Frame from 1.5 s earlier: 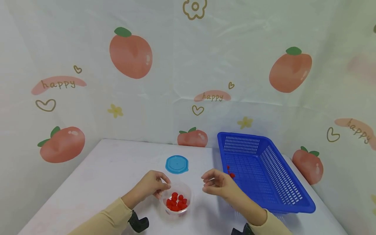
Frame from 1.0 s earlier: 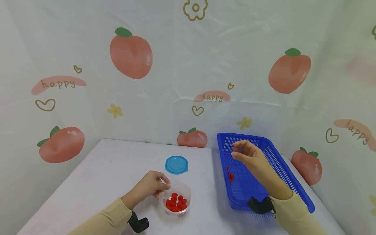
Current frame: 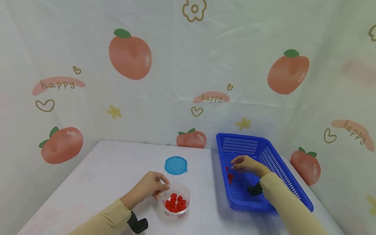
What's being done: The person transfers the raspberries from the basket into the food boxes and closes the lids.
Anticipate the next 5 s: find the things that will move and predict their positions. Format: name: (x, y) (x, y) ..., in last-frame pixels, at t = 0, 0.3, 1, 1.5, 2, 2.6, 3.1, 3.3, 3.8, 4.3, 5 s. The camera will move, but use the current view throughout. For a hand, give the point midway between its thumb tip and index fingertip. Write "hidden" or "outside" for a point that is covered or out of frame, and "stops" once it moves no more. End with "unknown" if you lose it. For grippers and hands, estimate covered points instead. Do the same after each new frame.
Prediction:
red raspberry: (231, 176) (231, 176) (231, 176) (231, 175) (233, 165) (237, 148) (235, 140) (228, 146) (211, 163) (193, 186) (188, 192)
right hand: (232, 168) (232, 173) (231, 178) (232, 178) (232, 169) (234, 151) (233, 142) (226, 148) (207, 167) (188, 189) (183, 195)

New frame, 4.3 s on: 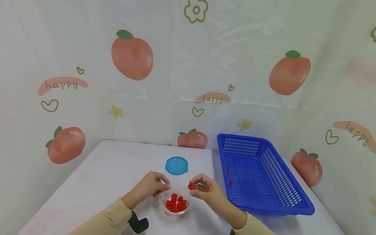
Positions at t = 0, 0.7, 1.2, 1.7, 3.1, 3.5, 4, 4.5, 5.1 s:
red raspberry: (192, 187) (187, 192) (186, 194) (185, 195) hidden hidden hidden hidden hidden
right hand: (188, 189) (183, 195) (182, 196) (181, 197) (190, 187) (214, 163) (231, 150) (231, 166) (229, 181)

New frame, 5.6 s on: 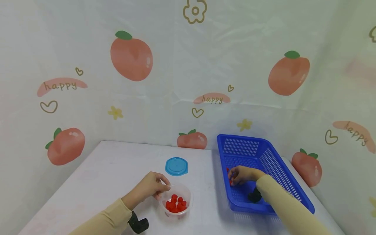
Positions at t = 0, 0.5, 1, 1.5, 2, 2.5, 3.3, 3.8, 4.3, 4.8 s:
red raspberry: (231, 183) (231, 183) (230, 174) (232, 153) (222, 157) (200, 178) (189, 195) stops
right hand: (229, 185) (230, 186) (230, 177) (230, 156) (220, 161) (197, 181) (185, 198) (183, 199) stops

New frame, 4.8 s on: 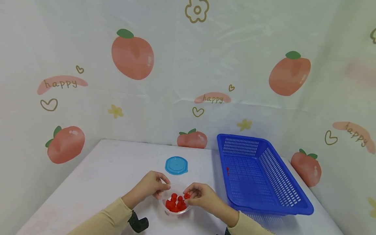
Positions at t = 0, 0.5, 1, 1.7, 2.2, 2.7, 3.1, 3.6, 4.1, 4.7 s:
red raspberry: (227, 169) (227, 169) (227, 169) (227, 169) (227, 169) (227, 169) (228, 167) (229, 158) (232, 142) (218, 150)
right hand: (182, 200) (183, 200) (189, 191) (232, 139) (228, 159) (227, 170) (226, 172) (228, 162) (227, 144) (215, 151)

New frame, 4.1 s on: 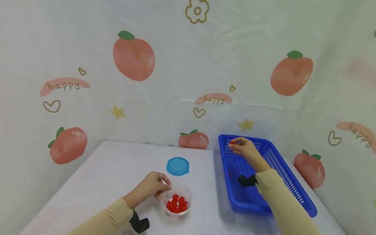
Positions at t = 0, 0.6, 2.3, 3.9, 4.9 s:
red raspberry: (233, 143) (219, 151) (190, 194) (186, 200) (186, 200)
right hand: (229, 145) (216, 152) (186, 197) (184, 199) (212, 172)

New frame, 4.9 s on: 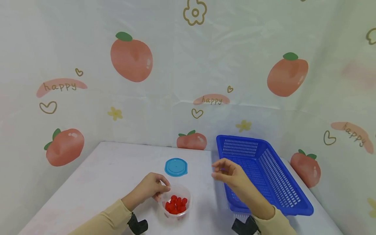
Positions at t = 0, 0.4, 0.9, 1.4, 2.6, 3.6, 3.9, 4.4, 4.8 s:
red raspberry: (228, 175) (228, 175) (228, 175) (228, 175) (228, 175) (229, 170) (229, 162) (233, 144) (227, 144)
right hand: (210, 172) (230, 149) (229, 153) (227, 168) (226, 177) (228, 173) (227, 165) (229, 146) (223, 146)

